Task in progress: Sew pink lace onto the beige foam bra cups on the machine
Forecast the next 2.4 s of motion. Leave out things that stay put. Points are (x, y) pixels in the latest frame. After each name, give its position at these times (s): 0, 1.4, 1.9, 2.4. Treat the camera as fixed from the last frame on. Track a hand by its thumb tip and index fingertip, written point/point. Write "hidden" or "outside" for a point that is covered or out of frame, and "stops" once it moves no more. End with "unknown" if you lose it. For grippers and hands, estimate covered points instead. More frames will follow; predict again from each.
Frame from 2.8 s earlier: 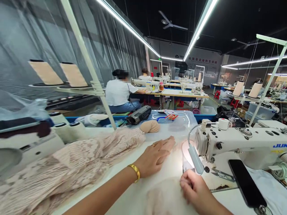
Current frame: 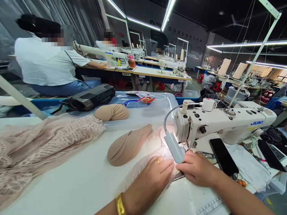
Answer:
single beige foam cup: (167, 161) (169, 160) (152, 185) outside
pink lace piece: (141, 168) (170, 166) (133, 182) outside
left hand: (170, 172)/(171, 176) (169, 151)/(172, 158) unknown
right hand: (185, 168)/(179, 172) (186, 161)/(185, 166) (165, 190)/(166, 170) (180, 190)/(170, 170)

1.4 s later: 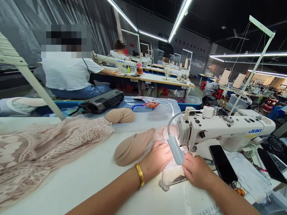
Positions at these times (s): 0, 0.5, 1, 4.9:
single beige foam cup: (170, 164) (154, 187) outside hidden
pink lace piece: (170, 170) (137, 182) outside (177, 184)
right hand: (186, 166)/(185, 171) (165, 192)/(167, 173) (179, 192)/(170, 173) (192, 168)/(190, 175)

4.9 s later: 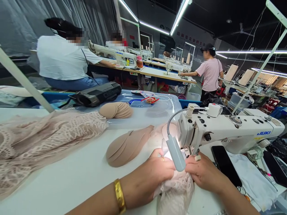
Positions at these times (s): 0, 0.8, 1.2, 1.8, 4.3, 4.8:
pink lace piece: (176, 188) (176, 180) (174, 174) (173, 171) stops
left hand: (162, 183)/(169, 187) (168, 174)/(178, 174) (167, 175)/(168, 172) (170, 166)/(168, 176) unknown
right hand: (193, 170)/(190, 178) (195, 162)/(185, 158) (177, 184)/(177, 174) (173, 184)/(179, 177) (190, 160)/(187, 160) (191, 160)/(188, 160)

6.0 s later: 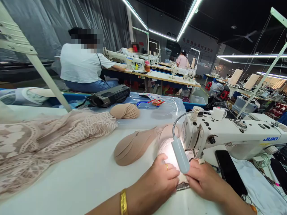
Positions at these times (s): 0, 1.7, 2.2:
pink lace piece: (169, 152) (165, 134) (152, 159)
left hand: (176, 183)/(170, 190) (159, 149)/(163, 153) (175, 168)/(180, 174)
right hand: (190, 176)/(189, 183) (190, 168)/(188, 172) (189, 168)/(188, 172)

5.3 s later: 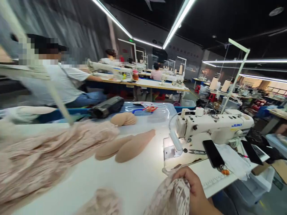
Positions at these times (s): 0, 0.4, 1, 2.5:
pink lace piece: (170, 196) (165, 186) (158, 171) (159, 171)
right hand: (173, 184)/(172, 182) (196, 156)/(193, 158) (165, 175)/(166, 184) (183, 167)/(181, 167)

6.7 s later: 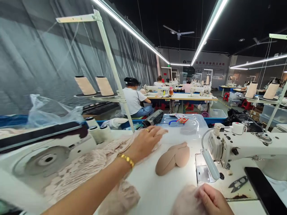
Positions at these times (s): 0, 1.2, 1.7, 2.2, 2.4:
stack of beige foam cups: (152, 133) (147, 165) stops
pink lace piece: (187, 202) outside outside (197, 183) (191, 193)
single beige foam cup: hidden hidden (183, 213) (195, 181) (191, 191)
right hand: (199, 190)/(195, 202) (204, 182)/(200, 192) (200, 210)/(200, 212) (217, 197)/(205, 198) (208, 200)/(201, 204)

